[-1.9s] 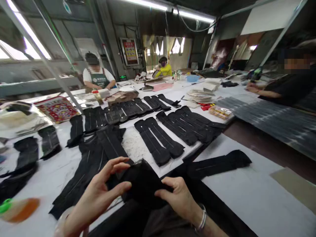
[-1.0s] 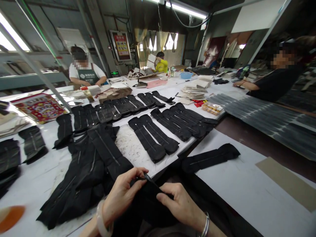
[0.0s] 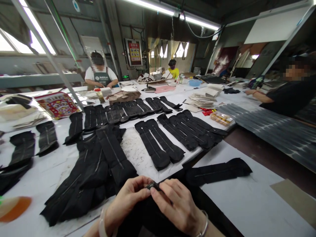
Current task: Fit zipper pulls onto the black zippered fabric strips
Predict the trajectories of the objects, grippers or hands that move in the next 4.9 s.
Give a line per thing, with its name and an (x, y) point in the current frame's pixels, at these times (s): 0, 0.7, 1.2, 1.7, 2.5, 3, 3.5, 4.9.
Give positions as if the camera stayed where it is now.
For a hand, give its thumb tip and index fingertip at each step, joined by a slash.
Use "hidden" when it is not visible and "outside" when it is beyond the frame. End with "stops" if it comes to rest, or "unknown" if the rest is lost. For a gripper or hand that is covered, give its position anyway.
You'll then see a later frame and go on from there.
black zippered fabric strip: (150, 209) (149, 205) (155, 200) (156, 200) (142, 198) (131, 171) (132, 152) (132, 152)
black zippered fabric strip: (219, 172) (219, 172) (219, 172) (219, 172) (219, 172) (219, 172) (219, 172) (240, 147)
left hand: (154, 190)/(154, 186) (162, 193)/(157, 191) (161, 188)/(157, 193) (155, 188)/(151, 192) (115, 162)/(112, 167) (103, 133)/(105, 132) unknown
right hand: (160, 199)/(150, 191) (168, 185)/(162, 193) (158, 188)/(161, 188) (156, 184)/(160, 198) (173, 218)/(177, 223) (149, 180)/(151, 182) (151, 150)/(151, 150) (238, 152)/(237, 156)

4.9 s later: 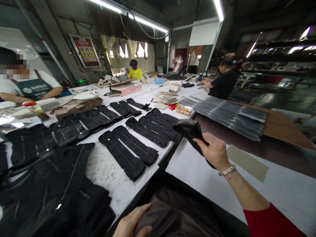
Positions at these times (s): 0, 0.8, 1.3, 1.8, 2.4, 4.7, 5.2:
black zippered fabric strip: (194, 135) (151, 211) (153, 225) (153, 226) (152, 224) hidden hidden
right hand: (194, 140)/(195, 142) (158, 199)/(160, 168) (150, 204)/(153, 206) (147, 205)/(150, 209) (152, 202)/(145, 202) unknown

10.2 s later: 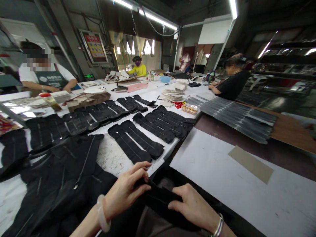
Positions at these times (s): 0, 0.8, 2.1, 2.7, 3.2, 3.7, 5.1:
black zippered fabric strip: (160, 199) (151, 203) (145, 199) (147, 199) (147, 198) (141, 201) hidden
left hand: (148, 184)/(147, 185) (149, 185)/(149, 188) (148, 182)/(146, 185) (148, 184)/(148, 189) (145, 184)/(147, 192) (137, 183)/(138, 190) unknown
right hand: (171, 206)/(178, 211) (154, 190)/(158, 204) (155, 190)/(146, 183) (155, 179)/(149, 183) (151, 180)/(149, 182) (142, 179)/(143, 182) (131, 227)/(142, 229)

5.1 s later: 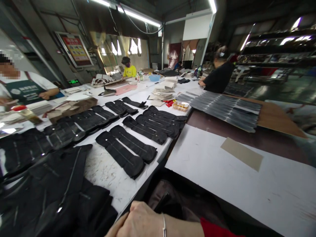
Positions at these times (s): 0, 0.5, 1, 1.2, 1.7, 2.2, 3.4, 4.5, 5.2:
black zippered fabric strip: hidden (153, 220) (157, 218) (159, 214) (157, 209) (171, 206) (169, 208) (170, 206) (168, 210)
right hand: outside (158, 210)/(152, 186) (159, 190)/(162, 196) (157, 193)/(159, 198) (160, 194)/(153, 192) (172, 190)/(168, 192) (176, 193)/(171, 194) (176, 194)/(176, 200) (168, 197)/(167, 198)

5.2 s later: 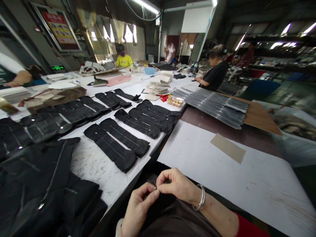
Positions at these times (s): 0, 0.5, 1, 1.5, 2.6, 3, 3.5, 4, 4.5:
black zippered fabric strip: (158, 201) (142, 198) (136, 200) (132, 196) (124, 194) (122, 198) (100, 192) (123, 198) (127, 200)
left hand: (160, 191)/(157, 198) (138, 191)/(136, 195) (136, 191)/(137, 192) (136, 192)/(135, 191) (121, 191)/(125, 190) (123, 187)/(124, 194) (72, 191)/(69, 199) (102, 201)/(99, 196) (110, 195)/(104, 198)
right hand: (159, 189)/(158, 190) (151, 187)/(154, 190) (147, 186)/(147, 193) (141, 185)/(141, 192) (134, 184)/(132, 191) (129, 184)/(128, 189) (119, 191)/(123, 194) (141, 197)/(144, 204) (142, 201)/(145, 208)

